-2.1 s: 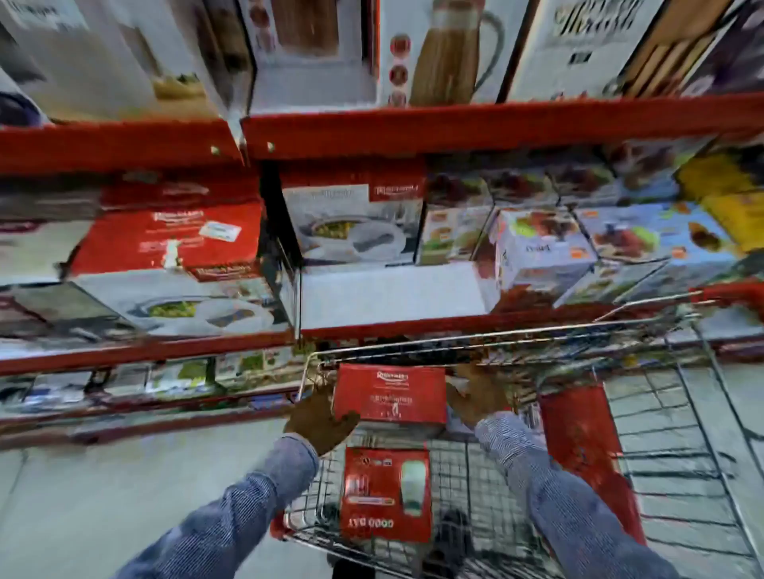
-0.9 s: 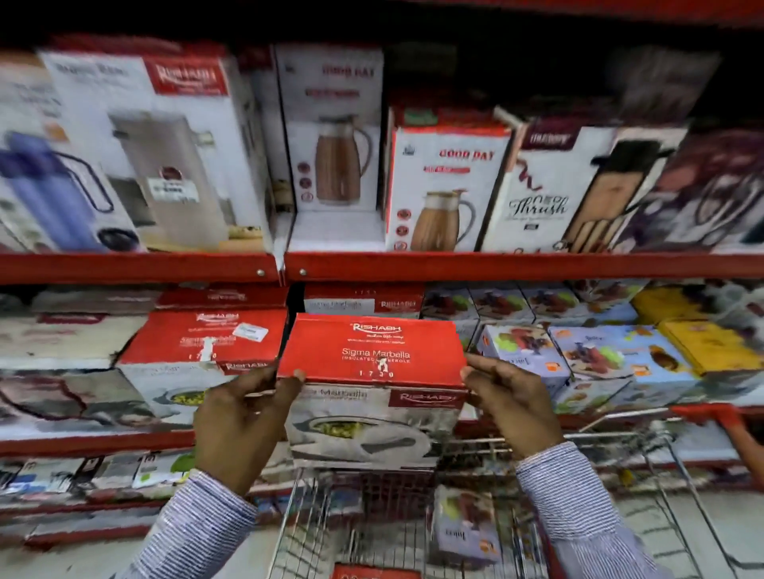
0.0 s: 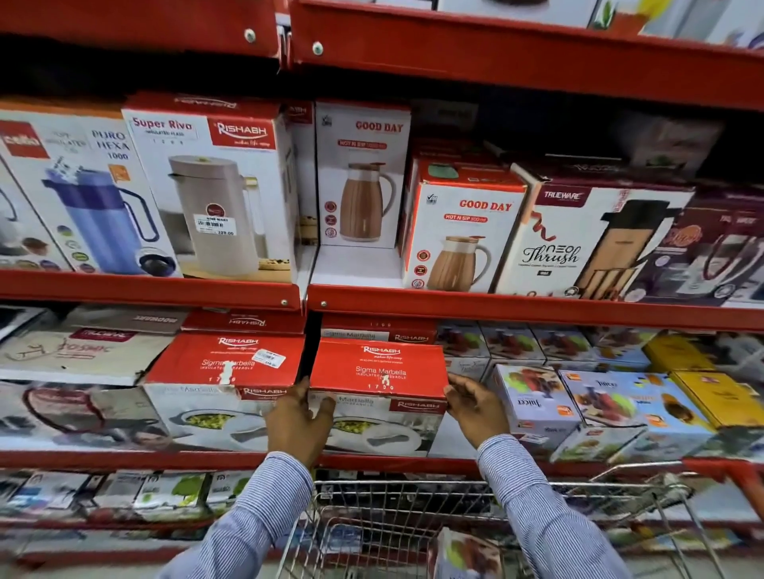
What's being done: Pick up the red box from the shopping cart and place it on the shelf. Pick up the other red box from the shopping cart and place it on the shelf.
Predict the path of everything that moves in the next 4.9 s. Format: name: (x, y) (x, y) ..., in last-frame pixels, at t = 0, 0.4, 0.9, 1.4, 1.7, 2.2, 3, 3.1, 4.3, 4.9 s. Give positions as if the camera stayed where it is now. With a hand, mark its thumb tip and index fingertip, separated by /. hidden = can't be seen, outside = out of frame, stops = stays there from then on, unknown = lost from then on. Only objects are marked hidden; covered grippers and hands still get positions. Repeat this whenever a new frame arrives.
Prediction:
red and white Good Day blue flask box: outside outside outside outside (403, 563) (412, 444) (343, 154) (345, 163) (352, 205) (349, 202)
left hand: (329, 393)/(309, 374) (331, 420)/(315, 398) outside outside (349, 576)/(352, 544) (302, 331)/(319, 298) (275, 159)/(287, 111) (278, 162)/(286, 117) (344, 170)/(297, 120) (398, 374)/(382, 313)
right hand: (444, 391)/(444, 379) (452, 412)/(454, 393) outside outside (461, 535)/(449, 506) (481, 316)/(466, 291) (437, 169)/(444, 123) (431, 170)/(439, 129) (408, 154)/(409, 165) (509, 383)/(507, 356)

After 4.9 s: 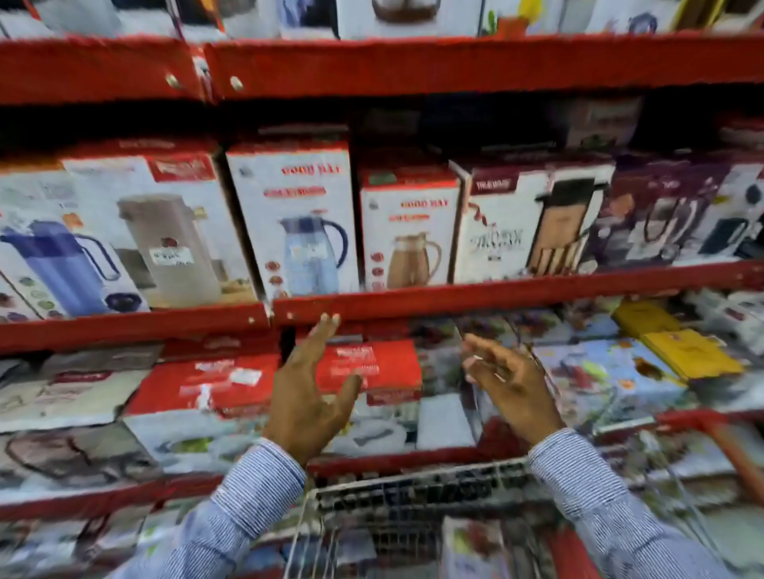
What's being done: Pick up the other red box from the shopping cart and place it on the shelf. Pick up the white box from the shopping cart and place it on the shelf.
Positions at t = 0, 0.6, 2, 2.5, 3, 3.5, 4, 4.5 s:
small white juicer box: (474, 550) (481, 555) (490, 433) (471, 413) (465, 400) (460, 390) stops
left hand: (358, 374)/(336, 319) outside/(444, 559) (469, 465)/(454, 428) (447, 452)/(430, 409) (442, 434)/(430, 403) (470, 438)/(441, 404) (451, 443)/(437, 428) (454, 453)/(428, 422)
right hand: (469, 368)/(465, 343) (524, 561)/(519, 556) (526, 436)/(516, 414) (505, 419)/(498, 397) (494, 417)/(492, 387) (493, 423)/(483, 393) (474, 410)/(461, 346) (475, 413)/(463, 357)

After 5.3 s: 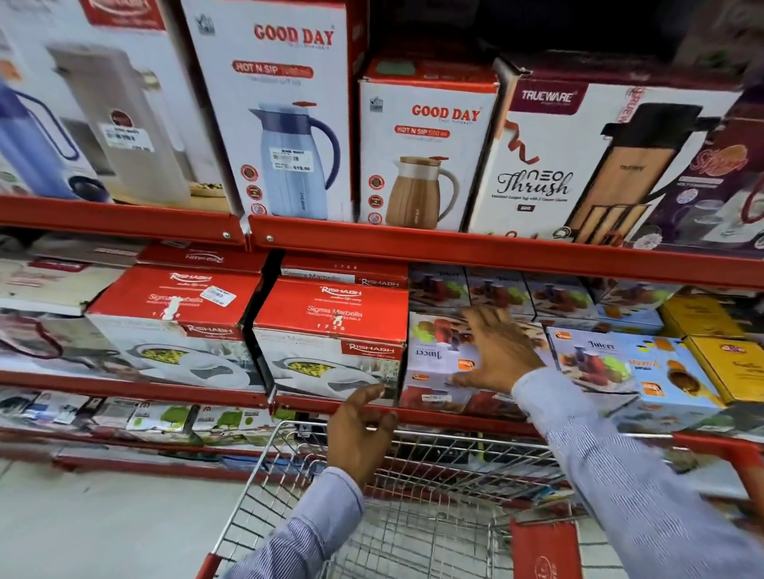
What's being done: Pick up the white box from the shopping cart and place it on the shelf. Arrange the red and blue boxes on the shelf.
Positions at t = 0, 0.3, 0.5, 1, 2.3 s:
red and white Rishabh casserole box: (333, 338) (333, 338) (330, 339) (330, 340) (309, 339)
small white juicer box: (439, 361) (413, 358) stops
left hand: (389, 415)/(387, 388) (280, 380)/(266, 355) (276, 373)/(258, 343) (287, 380)/(257, 344) (267, 221)/(231, 182)
right hand: (448, 379)/(460, 312) (392, 370)/(415, 340) (382, 373)/(399, 345) (389, 389)/(398, 355) (326, 237)/(355, 190)

